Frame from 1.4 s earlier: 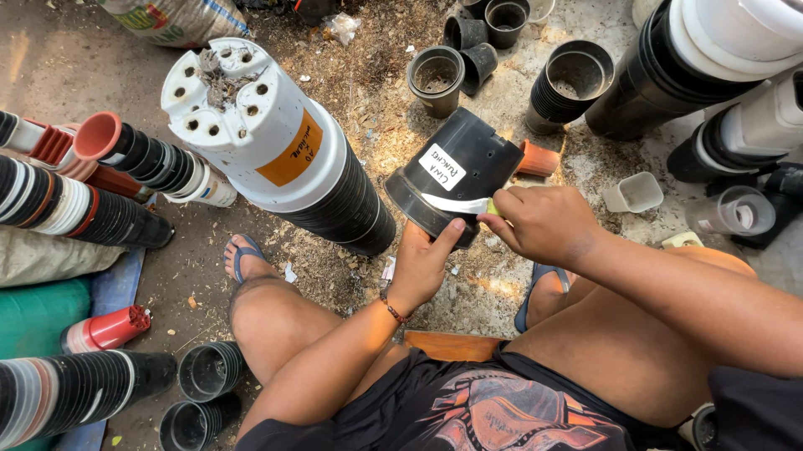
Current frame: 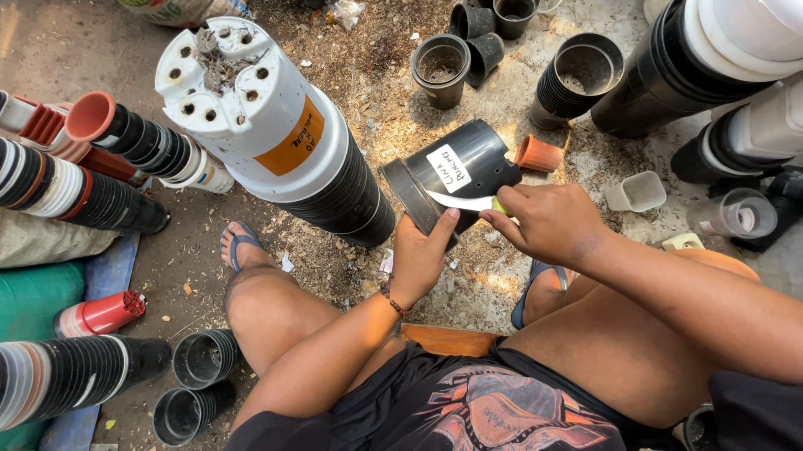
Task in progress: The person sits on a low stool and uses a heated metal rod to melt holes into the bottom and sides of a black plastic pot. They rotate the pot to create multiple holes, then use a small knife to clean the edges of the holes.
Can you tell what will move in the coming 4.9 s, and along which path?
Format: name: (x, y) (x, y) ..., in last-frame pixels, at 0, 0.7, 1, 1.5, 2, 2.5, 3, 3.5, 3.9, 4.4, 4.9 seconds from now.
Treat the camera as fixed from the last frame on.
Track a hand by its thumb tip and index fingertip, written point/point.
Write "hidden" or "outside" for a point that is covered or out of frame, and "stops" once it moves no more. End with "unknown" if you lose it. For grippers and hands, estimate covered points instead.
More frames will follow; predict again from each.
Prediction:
black plastic pot with white label: (453, 175) (449, 178) (448, 183) (448, 180) (450, 183) (452, 182) (444, 184) (445, 186) (443, 191) (455, 194) (451, 195)
small knife with green handle: (487, 203) (485, 202) (485, 204) (499, 205) (497, 203) (491, 178) (467, 178) (473, 174) (478, 178) (470, 178) (468, 182)
right hand: (485, 218)/(516, 214) (480, 216)/(512, 215) (483, 215)/(511, 219) (498, 219)/(528, 218) (496, 218)/(527, 216) (474, 202)/(481, 187) (466, 197)/(479, 192) (475, 192)/(482, 186) (470, 197)/(485, 190) (479, 199)/(486, 187) (475, 204)/(485, 190)

